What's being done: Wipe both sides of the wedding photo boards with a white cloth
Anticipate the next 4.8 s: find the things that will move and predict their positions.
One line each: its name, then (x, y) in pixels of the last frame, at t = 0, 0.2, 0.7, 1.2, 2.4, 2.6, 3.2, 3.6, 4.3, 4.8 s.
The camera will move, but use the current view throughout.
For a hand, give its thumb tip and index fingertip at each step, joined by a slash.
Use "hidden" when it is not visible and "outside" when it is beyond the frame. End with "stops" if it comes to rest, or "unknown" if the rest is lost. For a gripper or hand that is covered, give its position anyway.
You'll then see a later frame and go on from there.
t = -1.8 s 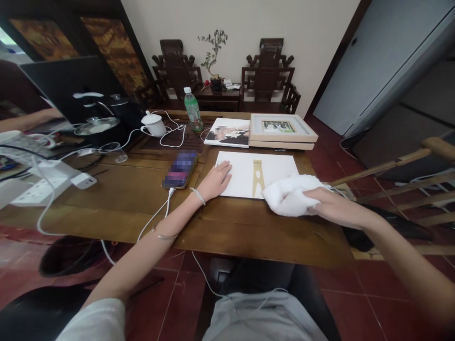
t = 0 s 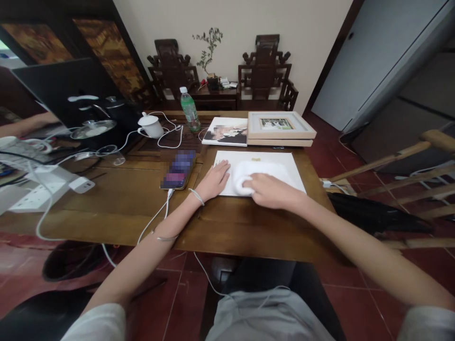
white cloth: (260, 176) (259, 158) (259, 188) (241, 168) (272, 152) (290, 155) (285, 161) (286, 164) (284, 154) (296, 193)
left hand: (228, 175)/(232, 166) (228, 175)/(232, 166) (228, 174)/(232, 166) (216, 157)/(220, 153) (227, 175)/(232, 167) stops
right hand: (257, 191)/(247, 193) (251, 169)/(240, 168) (262, 202)/(251, 207) (235, 185)/(224, 187) (274, 150)/(270, 150) (289, 157)/(286, 156) (289, 167)/(286, 166) (285, 180)/(281, 180) (285, 159)/(284, 158) (308, 207)/(310, 209)

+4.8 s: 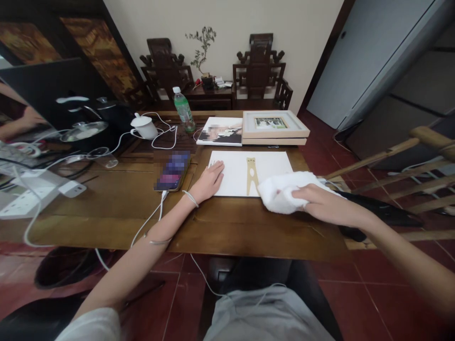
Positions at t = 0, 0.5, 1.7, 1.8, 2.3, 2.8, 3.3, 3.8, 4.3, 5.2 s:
white cloth: (290, 191) (268, 159) (261, 178) (263, 190) (257, 159) (260, 191) (239, 164) (255, 161) (227, 153) (290, 185)
left hand: (223, 175)/(227, 167) (222, 175)/(227, 167) (223, 175)/(227, 166) (223, 175)/(227, 166) (223, 175)/(227, 166) (223, 175)/(228, 166) (216, 161)/(221, 154) (224, 173)/(227, 166) stops
right hand: (302, 205)/(304, 206) (261, 161)/(255, 161) (255, 198)/(244, 200) (258, 208)/(248, 212) (247, 170)/(238, 170) (257, 211)/(244, 214) (231, 180)/(222, 181) (254, 167)/(252, 168) (225, 154)/(219, 156) (304, 198)/(305, 200)

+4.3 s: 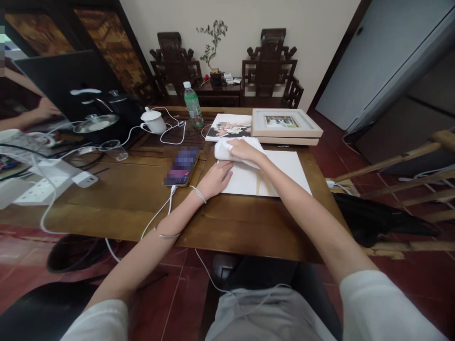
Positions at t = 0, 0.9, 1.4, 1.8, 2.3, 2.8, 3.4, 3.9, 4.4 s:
white cloth: (236, 151) (301, 187) (292, 164) (300, 186) (293, 166) (292, 167) (301, 194) (271, 158) (268, 180)
right hand: (234, 152)/(228, 154) (316, 200)/(317, 202) (287, 184)/(276, 184) (305, 211)/(291, 213) (292, 188)/(278, 188) (295, 185)/(280, 184) (312, 214)/(296, 215) (267, 173)/(257, 172) (269, 196)/(255, 198)

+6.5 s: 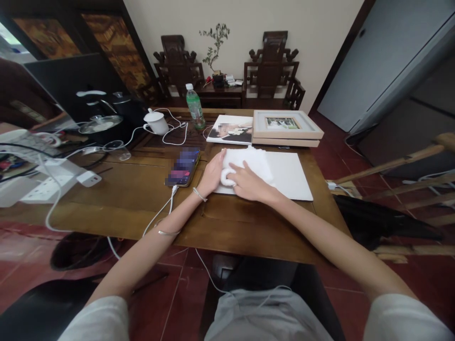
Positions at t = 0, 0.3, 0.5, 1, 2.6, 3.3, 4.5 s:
white cloth: (246, 167) (253, 182) (263, 159) (248, 151) hidden (268, 174) (268, 180)
left hand: (222, 155)/(228, 150) (229, 162)/(232, 155) (233, 173)/(237, 165) stops
right hand: (238, 184)/(228, 184) (257, 192)/(251, 198) (253, 166)/(246, 166) (241, 151)/(235, 152) unknown

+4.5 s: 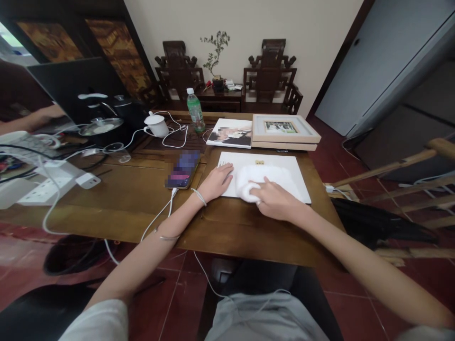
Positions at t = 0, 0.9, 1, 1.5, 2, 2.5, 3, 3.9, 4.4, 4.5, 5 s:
white cloth: (266, 183) (263, 175) (263, 162) (241, 181) (255, 156) (262, 153) (297, 186) (295, 186) (289, 160) (287, 156) (295, 197)
left hand: (231, 176)/(236, 170) (232, 176)/(236, 170) (232, 173)/(236, 167) (223, 159)/(230, 156) (231, 177)/(237, 168) stops
right hand: (261, 200)/(249, 201) (260, 187)/(252, 188) (254, 174)/(247, 174) (246, 194)/(243, 201) (245, 161)/(239, 163) (258, 153)/(254, 154) (306, 196)/(309, 198) (300, 200)/(304, 202) (289, 165)/(287, 166) (285, 161)/(285, 162) (310, 209)/(310, 212)

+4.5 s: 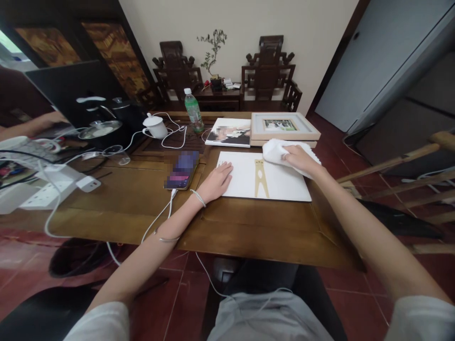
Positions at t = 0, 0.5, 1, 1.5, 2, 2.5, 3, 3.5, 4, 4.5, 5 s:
white cloth: (287, 154) (296, 195) (275, 161) (268, 185) (264, 169) (265, 168) (265, 195) (260, 159) (263, 179) (232, 154) (292, 155)
left hand: (231, 176)/(235, 168) (231, 176)/(236, 169) (231, 176)/(235, 169) (231, 176)/(235, 168) (231, 176)/(235, 168) (231, 176)/(235, 168) (231, 176)/(236, 168) (230, 171)/(233, 163) (229, 167)/(233, 164) (233, 176)/(238, 170) (232, 178)/(236, 171)
right hand: (285, 159)/(284, 160) (310, 207)/(310, 210) (265, 175)/(255, 173) (267, 204)/(253, 204) (253, 188)/(242, 183) (259, 182)/(249, 181) (257, 218)/(245, 215) (247, 171)/(239, 168) (253, 189)/(250, 193) (227, 157)/(221, 159) (291, 156)/(286, 157)

